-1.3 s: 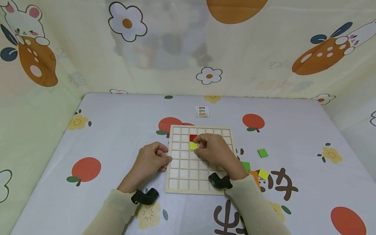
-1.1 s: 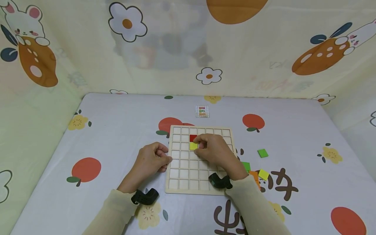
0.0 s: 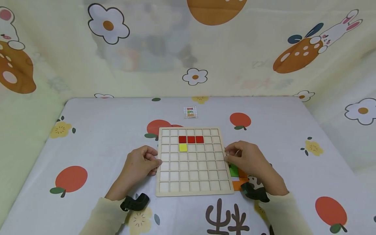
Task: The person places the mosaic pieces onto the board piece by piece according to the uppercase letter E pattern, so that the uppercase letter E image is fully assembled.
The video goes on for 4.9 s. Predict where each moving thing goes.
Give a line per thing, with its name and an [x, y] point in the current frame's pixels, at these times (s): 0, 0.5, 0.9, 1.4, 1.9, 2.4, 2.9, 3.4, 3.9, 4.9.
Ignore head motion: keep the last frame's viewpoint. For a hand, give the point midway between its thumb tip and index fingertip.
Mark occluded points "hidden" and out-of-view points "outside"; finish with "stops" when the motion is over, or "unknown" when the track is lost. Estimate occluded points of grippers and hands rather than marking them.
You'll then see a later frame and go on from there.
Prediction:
green square tile: [250, 150] [250, 150] [251, 150] [245, 151] [239, 151] [234, 147] [232, 148] [230, 148] [207, 151] [186, 155]
right hand: [229, 153] [245, 154] [254, 150] [250, 152] [246, 149] [239, 145] [236, 148] [234, 148] [213, 150] [192, 156]

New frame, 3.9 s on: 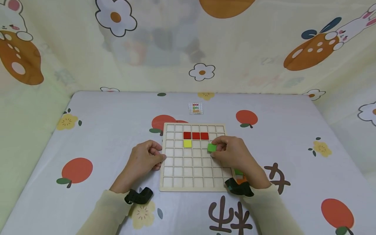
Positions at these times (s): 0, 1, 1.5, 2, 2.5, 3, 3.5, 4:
green square tile: [212, 148] [190, 152] stops
right hand: [218, 148] [197, 153] stops

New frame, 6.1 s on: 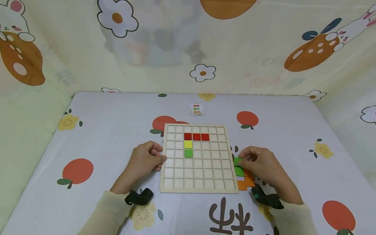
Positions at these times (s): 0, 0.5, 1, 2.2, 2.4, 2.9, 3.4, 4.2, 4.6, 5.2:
green square tile: [238, 161] [233, 158] [232, 158] [212, 152] [208, 152] [201, 152] [200, 153] stops
right hand: [242, 159] [238, 155] [236, 157] [218, 153] [213, 153] [207, 153] stops

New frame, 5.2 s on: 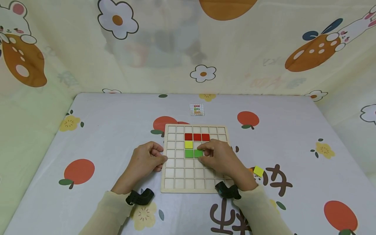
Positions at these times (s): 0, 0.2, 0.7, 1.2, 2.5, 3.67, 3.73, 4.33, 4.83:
green square tile: hidden hidden hidden hidden [240, 167] [234, 157] [235, 157] [223, 155] [212, 154]
right hand: [205, 154] [204, 154] [204, 154] [206, 152] [243, 168] [237, 157] [237, 157] [227, 156] [215, 155]

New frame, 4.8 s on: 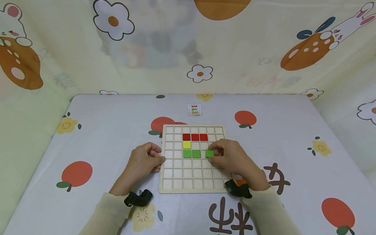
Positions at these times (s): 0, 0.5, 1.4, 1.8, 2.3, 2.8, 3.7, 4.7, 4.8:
right hand: [213, 154] [212, 154] [211, 154] [211, 154] [211, 154] [210, 153] [219, 150] [256, 165] [257, 166]

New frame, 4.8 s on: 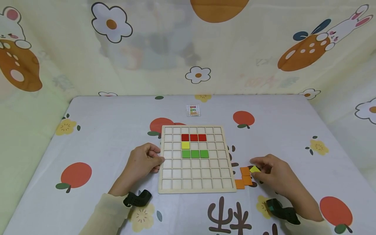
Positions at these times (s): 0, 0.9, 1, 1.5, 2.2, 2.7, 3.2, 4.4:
yellow square tile: [254, 170] [256, 173] [256, 173] [256, 170] [254, 167] [227, 164] [208, 162] [189, 162]
right hand: [255, 166] [257, 171] [256, 171] [258, 167] [257, 168] [232, 165] [213, 163] [195, 163]

